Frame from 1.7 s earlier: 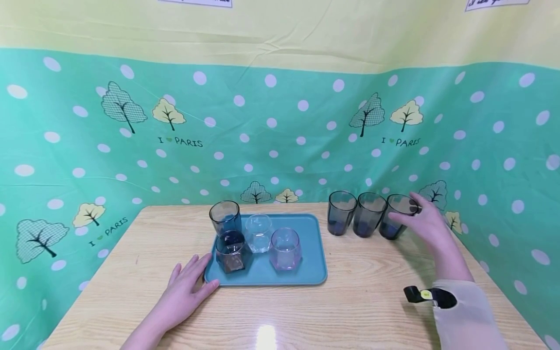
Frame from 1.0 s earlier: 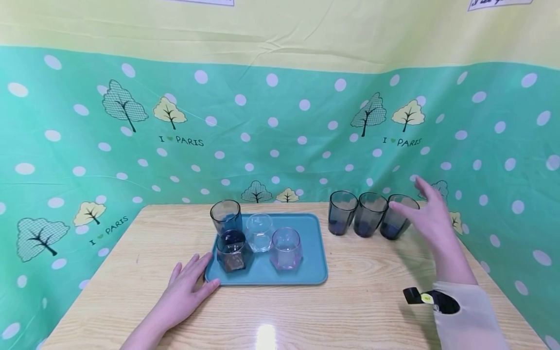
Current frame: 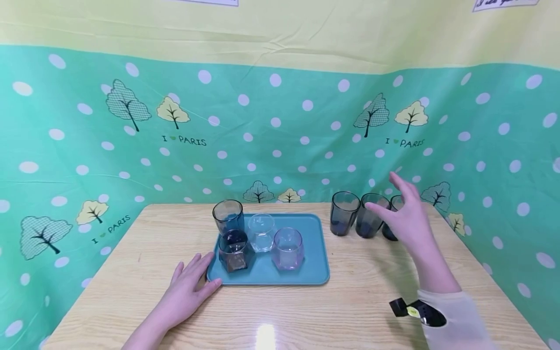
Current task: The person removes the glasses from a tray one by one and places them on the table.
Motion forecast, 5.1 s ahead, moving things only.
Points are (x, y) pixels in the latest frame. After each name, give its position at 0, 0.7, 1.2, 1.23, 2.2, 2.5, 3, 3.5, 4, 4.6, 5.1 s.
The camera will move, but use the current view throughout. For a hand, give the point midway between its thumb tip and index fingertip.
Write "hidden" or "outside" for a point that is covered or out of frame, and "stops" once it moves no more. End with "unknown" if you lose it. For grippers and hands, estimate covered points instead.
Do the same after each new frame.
right hand: (378, 185) (328, 182) (285, 190) (283, 191) (234, 202) (228, 204) (221, 205) (219, 208) (219, 211) stops

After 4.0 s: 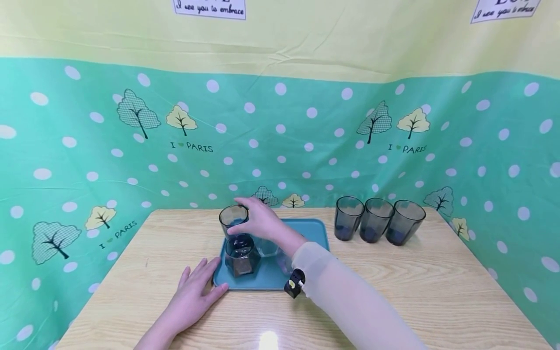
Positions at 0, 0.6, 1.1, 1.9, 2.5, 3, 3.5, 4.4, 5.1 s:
tall smoky gray glass: (235, 224) (235, 224) (235, 223) (234, 212) (246, 195) (273, 187) (306, 191) (357, 214) (400, 226)
right hand: (226, 215) (226, 217) (226, 218) (226, 201) (239, 181) (268, 173) (300, 177) (356, 201) (402, 211)

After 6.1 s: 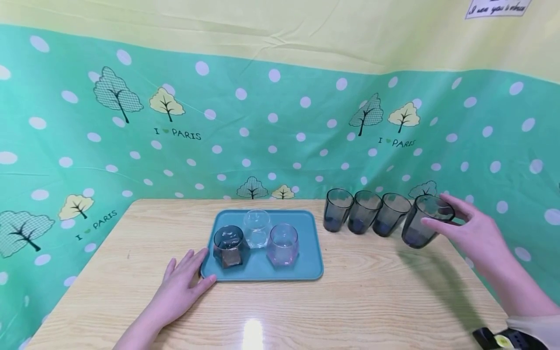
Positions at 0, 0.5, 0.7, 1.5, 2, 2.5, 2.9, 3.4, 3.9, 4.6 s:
right hand: (435, 205) (439, 202) (437, 202) (430, 201) (429, 202) (429, 202) (428, 202) (430, 200) (434, 188) (374, 189)

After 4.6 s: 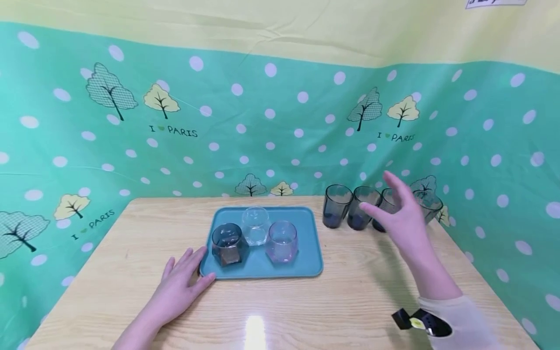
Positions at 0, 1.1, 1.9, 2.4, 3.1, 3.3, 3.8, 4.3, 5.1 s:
right hand: (373, 185) (291, 215) (282, 227) (280, 232) (278, 236) stops

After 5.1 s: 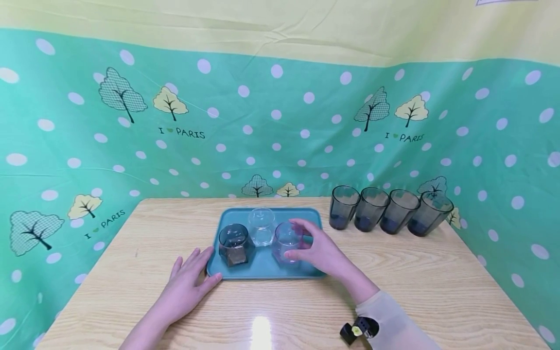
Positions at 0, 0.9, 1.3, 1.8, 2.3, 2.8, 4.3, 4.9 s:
short faceted pink glass: (289, 243) (292, 237) (306, 232) (325, 229) (341, 232) (347, 234) stops
right hand: (284, 238) (289, 232) (302, 227) (324, 225) (340, 226) (346, 227) stops

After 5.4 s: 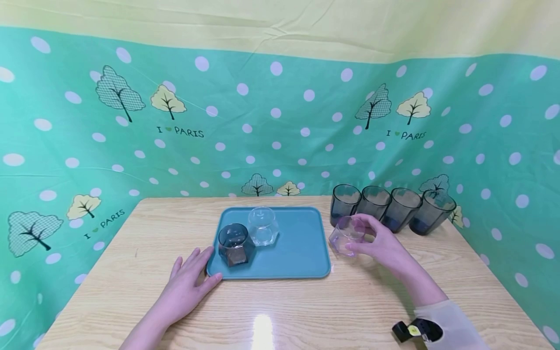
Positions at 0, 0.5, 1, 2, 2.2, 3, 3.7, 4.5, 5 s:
right hand: (347, 231) (347, 231) (350, 227) (316, 205) (300, 205) (266, 206) (262, 212) (261, 219) (260, 222)

